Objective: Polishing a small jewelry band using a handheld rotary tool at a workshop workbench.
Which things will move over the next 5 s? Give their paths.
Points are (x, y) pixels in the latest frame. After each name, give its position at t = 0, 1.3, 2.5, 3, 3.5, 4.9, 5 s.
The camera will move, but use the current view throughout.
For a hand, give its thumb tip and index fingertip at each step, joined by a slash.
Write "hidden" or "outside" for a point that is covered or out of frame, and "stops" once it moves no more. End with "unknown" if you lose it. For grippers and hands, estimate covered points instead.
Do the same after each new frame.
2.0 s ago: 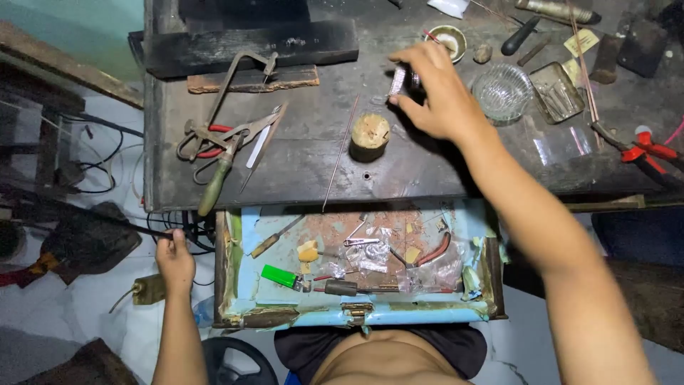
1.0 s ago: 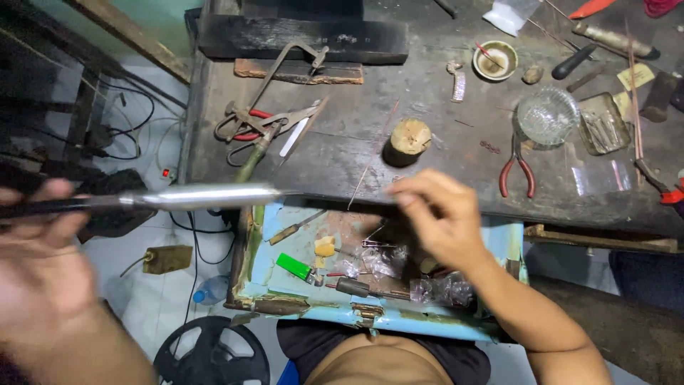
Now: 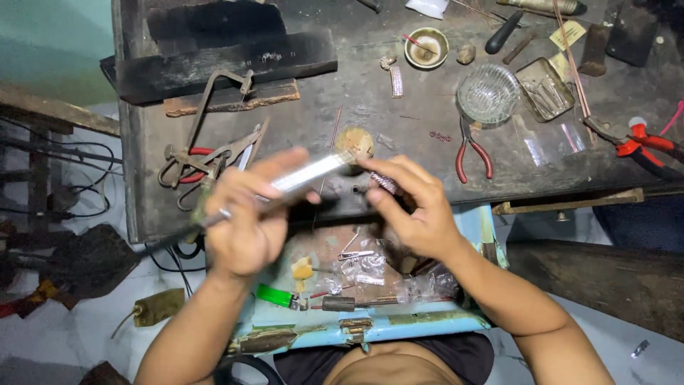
silver rotary tool with black flexible shaft: (305, 178) (253, 128) (268, 126) stops
curved gem-studded jewelry band: (385, 184) (348, 140) stops
left hand: (237, 188)/(277, 194) (279, 122)/(235, 114) (294, 123)/(233, 80) (297, 123)/(220, 75) (296, 123)/(217, 76) (303, 124)/(227, 74) (302, 123)/(241, 83)
right hand: (364, 193)/(363, 166) (338, 145)/(340, 135) stops

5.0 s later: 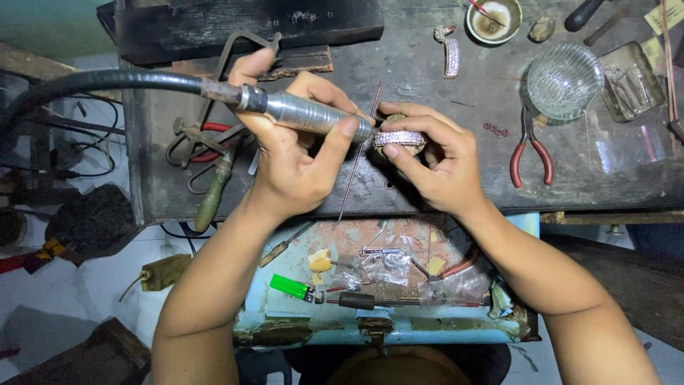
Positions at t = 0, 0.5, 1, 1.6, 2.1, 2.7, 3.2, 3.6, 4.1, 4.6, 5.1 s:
silver rotary tool with black flexible shaft: (313, 115) (314, 97) (337, 101) (303, 124) (312, 121) (321, 120) (360, 137) (321, 114) (325, 113) (338, 110) (378, 120)
curved gem-studded jewelry band: (400, 138) (399, 138) (401, 138) (399, 137) (400, 137) (400, 137) (405, 138) (403, 139) (402, 137) (402, 139) (417, 142)
left hand: (350, 116)/(279, 60) (357, 113)/(322, 76) (374, 121)/(366, 97) (335, 127)/(338, 109) (339, 126)/(343, 109) (349, 126)/(356, 112) (391, 151)/(385, 126) (350, 120)/(360, 111) (354, 118)/(365, 111) (373, 126)/(371, 109) (404, 143)/(391, 112)

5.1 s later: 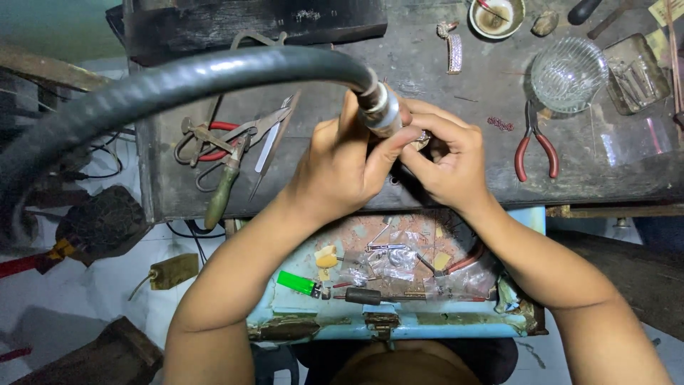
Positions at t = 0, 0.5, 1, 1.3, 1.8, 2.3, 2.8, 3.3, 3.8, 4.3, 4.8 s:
silver rotary tool with black flexible shaft: (383, 115) (336, 84) (334, 83) (337, 85) (385, 94) (343, 87) (347, 91) (345, 109) (351, 116) (331, 81) (336, 87)
curved gem-studded jewelry band: (421, 137) (405, 133) (404, 134) (404, 134) (416, 135) (406, 134) (406, 135) (408, 134) (409, 134) (404, 135) (403, 135)
left hand: (408, 138)/(395, 108) (367, 96)/(369, 89) (365, 96)/(368, 88) (371, 98)/(371, 89) (408, 122)/(393, 102) (373, 99)/(366, 85) (381, 103)/(371, 87) (387, 114)/(377, 104) (398, 117)/(387, 116) (364, 88)/(360, 80) (371, 93)/(364, 86)

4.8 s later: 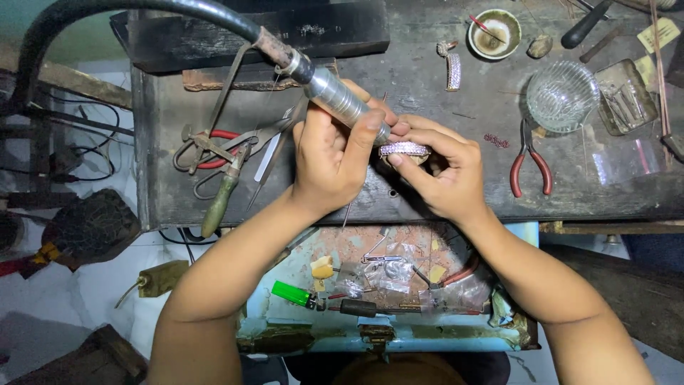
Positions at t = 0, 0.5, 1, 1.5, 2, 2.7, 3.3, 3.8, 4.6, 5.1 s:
silver rotary tool with black flexible shaft: (342, 102) (377, 114) (348, 92) (356, 100) (344, 108) (345, 108) (411, 140) (349, 102) (350, 96) (352, 95)
left hand: (376, 109)/(369, 101) (417, 129)/(396, 122) (380, 101)/(378, 97) (394, 113)/(384, 104) (385, 116)/(380, 115) (380, 113)/(378, 113) (432, 151)/(413, 133) (391, 109)/(388, 106) (389, 106)/(387, 100) (387, 105)/(382, 97)

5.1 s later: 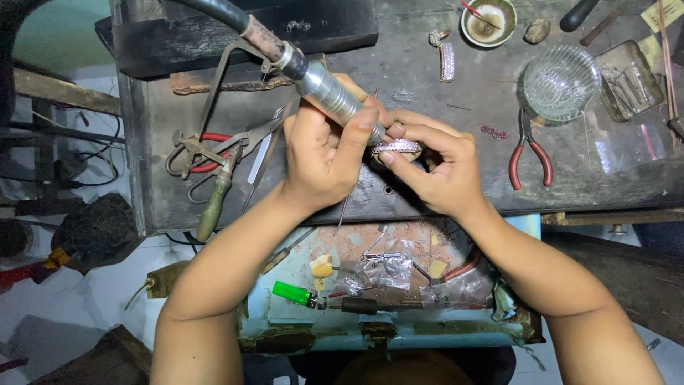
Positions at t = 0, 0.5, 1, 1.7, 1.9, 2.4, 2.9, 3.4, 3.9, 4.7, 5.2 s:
silver rotary tool with black flexible shaft: (332, 96) (362, 95) (371, 89) (340, 73) (335, 74) (348, 93) (393, 128) (337, 94) (341, 95) (369, 85) (370, 82)
left hand: (369, 105)/(365, 97) (396, 123)/(386, 103) (402, 118)/(391, 102) (375, 91)/(375, 96) (371, 92)/(377, 99) (385, 115)/(386, 109) (414, 140)/(395, 127) (373, 109)/(381, 114) (380, 114)/(384, 113) (397, 115)/(392, 101) (399, 113)/(394, 101)
right hand: (379, 153)/(386, 134) (386, 154)/(395, 135) (384, 153)/(392, 138) (383, 155)/(391, 136) (383, 157)/(392, 132) (384, 155)/(394, 135) (386, 149)/(391, 145) (383, 154)/(391, 134) (384, 155)/(393, 135) (383, 153)/(396, 146) (384, 154)/(398, 145)

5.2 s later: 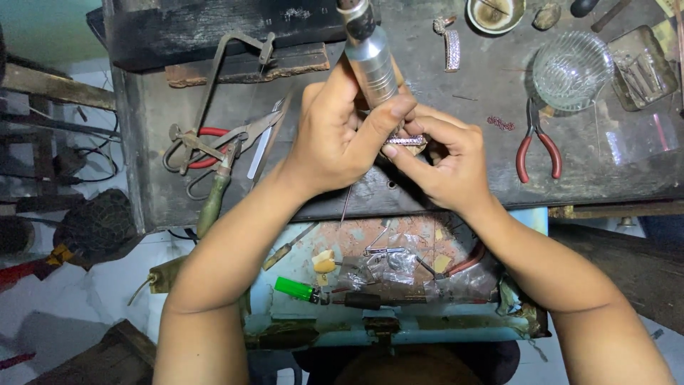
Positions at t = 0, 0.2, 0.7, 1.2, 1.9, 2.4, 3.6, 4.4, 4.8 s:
silver rotary tool with black flexible shaft: (374, 71) (375, 73) (419, 131) (374, 66) (406, 106) (374, 59) (386, 75) (288, 73) (275, 84)
curved gem-studded jewelry band: (404, 140) (405, 140) (405, 140) (404, 140) (420, 146) (401, 140) (408, 141) (398, 140) (400, 132)
left hand: (405, 103)/(399, 90) (406, 109)/(403, 94) (435, 144)/(420, 124) (405, 95)/(401, 88) (429, 133)/(409, 117) (409, 92)/(406, 92) (416, 109)/(408, 95) (319, 75)/(332, 71) (338, 94)/(299, 70)
right hand: (388, 147)/(402, 137) (387, 146)/(404, 141) (400, 152)/(428, 167) (386, 146)/(404, 143) (393, 143)/(414, 151) (384, 147)/(403, 146) (387, 145)/(409, 147) (384, 146)/(385, 132) (390, 140)/(390, 126)

